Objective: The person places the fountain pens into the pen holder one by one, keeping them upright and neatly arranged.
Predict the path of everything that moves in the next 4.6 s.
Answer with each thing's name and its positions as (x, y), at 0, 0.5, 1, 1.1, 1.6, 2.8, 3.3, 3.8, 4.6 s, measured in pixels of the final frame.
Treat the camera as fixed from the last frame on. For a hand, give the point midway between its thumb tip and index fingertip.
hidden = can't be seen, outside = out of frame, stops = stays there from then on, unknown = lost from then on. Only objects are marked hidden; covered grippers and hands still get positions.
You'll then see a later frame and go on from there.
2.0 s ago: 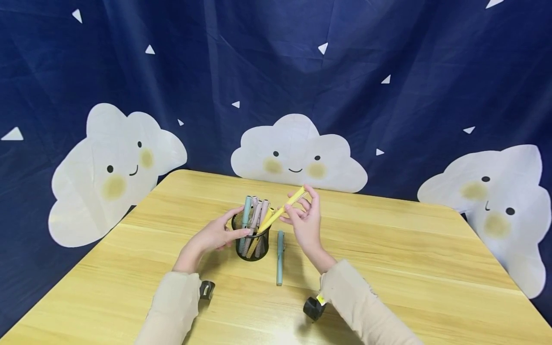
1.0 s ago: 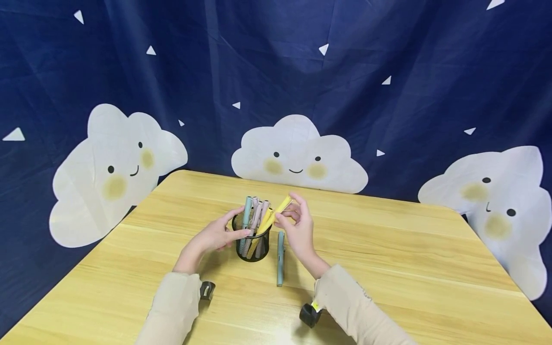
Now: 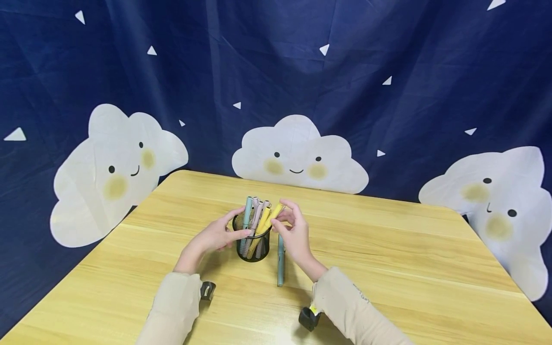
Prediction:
right hand: (273, 211) (269, 216) (269, 218) (270, 218) (276, 219) (281, 236) (281, 240) stops

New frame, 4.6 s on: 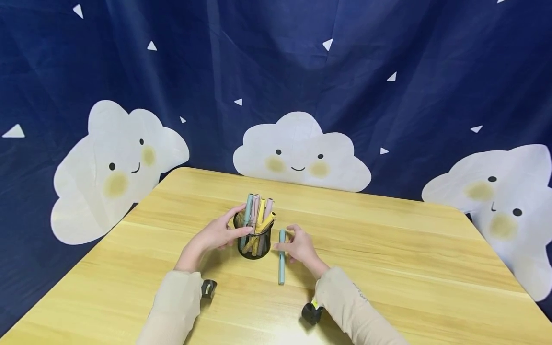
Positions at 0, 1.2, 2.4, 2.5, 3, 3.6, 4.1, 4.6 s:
light teal fountain pen: (282, 257) (287, 255) (292, 242) (293, 241) (292, 231) (292, 214) (286, 206) (274, 211)
right hand: (279, 238) (282, 238) (290, 227) (291, 224) (293, 212) (302, 195) (298, 187) (280, 195)

